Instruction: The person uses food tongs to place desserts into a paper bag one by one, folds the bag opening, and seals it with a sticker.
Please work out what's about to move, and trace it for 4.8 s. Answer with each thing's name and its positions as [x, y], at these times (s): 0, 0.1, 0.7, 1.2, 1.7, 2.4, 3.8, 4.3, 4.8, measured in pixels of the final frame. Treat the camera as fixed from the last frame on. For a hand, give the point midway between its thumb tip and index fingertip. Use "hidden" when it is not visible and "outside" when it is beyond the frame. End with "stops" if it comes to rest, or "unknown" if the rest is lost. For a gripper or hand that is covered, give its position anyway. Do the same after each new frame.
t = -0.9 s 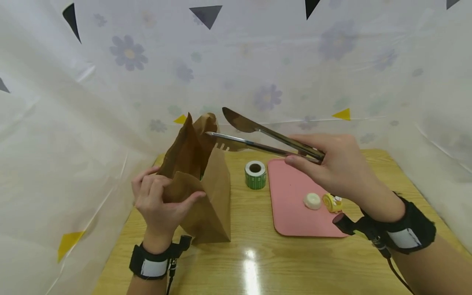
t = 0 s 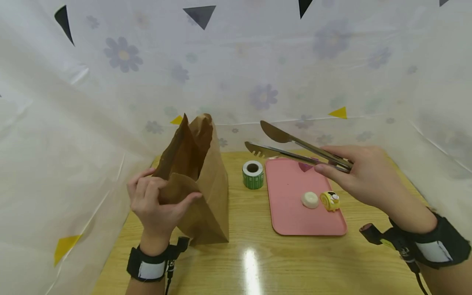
metal food tongs: [304, 150] [309, 151] [328, 167] [340, 178] [353, 195] [357, 211] [347, 184] [332, 165] [310, 150]
yellow roll cake: [330, 201] [330, 201] [330, 201] [330, 201] [330, 201] [332, 200] [313, 169] [295, 147] [271, 134]
right hand: [319, 160] [324, 161] [343, 177] [357, 189] [369, 206] [372, 217] [365, 195] [348, 178] [328, 164]

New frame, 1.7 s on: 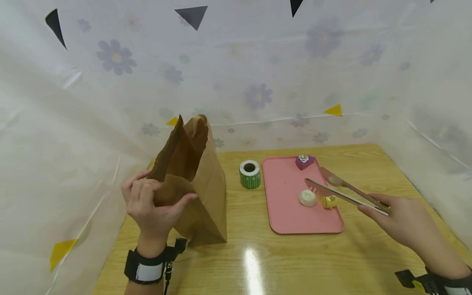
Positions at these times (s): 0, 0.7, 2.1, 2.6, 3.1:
metal food tongs: [349, 193] [354, 208] [343, 181] [327, 163] [305, 148]
yellow roll cake: [328, 199] [327, 197] [308, 167] [289, 145] [264, 133]
right hand: [365, 202] [368, 214] [361, 192] [343, 175] [323, 162]

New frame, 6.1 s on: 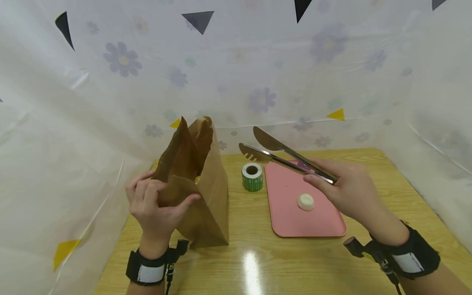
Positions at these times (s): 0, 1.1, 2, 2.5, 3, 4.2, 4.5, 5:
metal food tongs: [290, 158] [322, 194] [333, 207] [333, 209] [333, 209] [320, 181] [308, 172] [289, 161]
round white dessert: [306, 202] [306, 202] [306, 202] [306, 202] [306, 200] [287, 169] [273, 160] [252, 148]
right hand: [308, 170] [334, 202] [345, 215] [346, 217] [345, 217] [333, 190] [324, 185] [307, 173]

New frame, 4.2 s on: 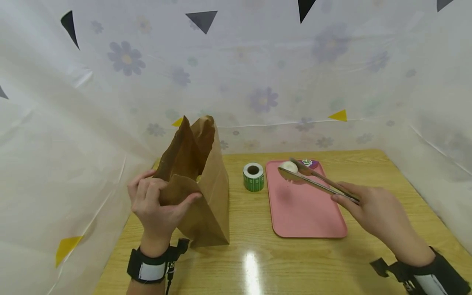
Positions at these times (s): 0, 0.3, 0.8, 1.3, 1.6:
metal food tongs: [322, 182] [309, 173] [291, 161] [266, 151] [253, 149]
round white dessert: [288, 170] [275, 161] [254, 148] [222, 135] [209, 134]
right hand: [334, 191] [325, 186] [309, 173] [287, 163] [275, 161]

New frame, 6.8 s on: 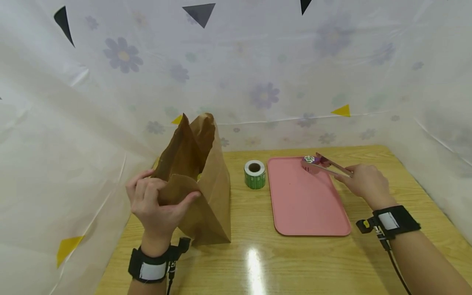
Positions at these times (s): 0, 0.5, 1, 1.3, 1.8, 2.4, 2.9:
metal food tongs: [330, 167] [330, 167] [328, 161] [325, 156] [315, 152] [300, 148] [286, 147]
purple heart-shaped dessert: [310, 162] [310, 161] [306, 153] [300, 146] [287, 141] [266, 135] [245, 132]
right hand: [341, 174] [342, 175] [341, 170] [339, 166] [331, 162] [319, 160] [308, 159]

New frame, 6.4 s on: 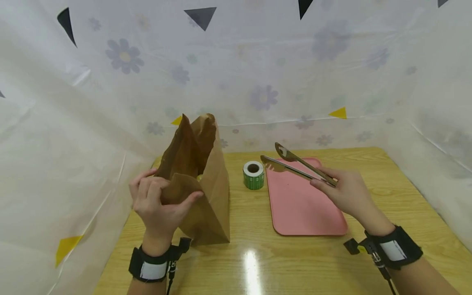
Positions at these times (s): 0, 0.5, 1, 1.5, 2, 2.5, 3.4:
metal food tongs: [302, 167] [313, 176] [320, 184] [319, 189] [319, 194] [320, 194] [313, 196]
right hand: [316, 177] [324, 183] [332, 192] [333, 203] [333, 214] [330, 209] [272, 155]

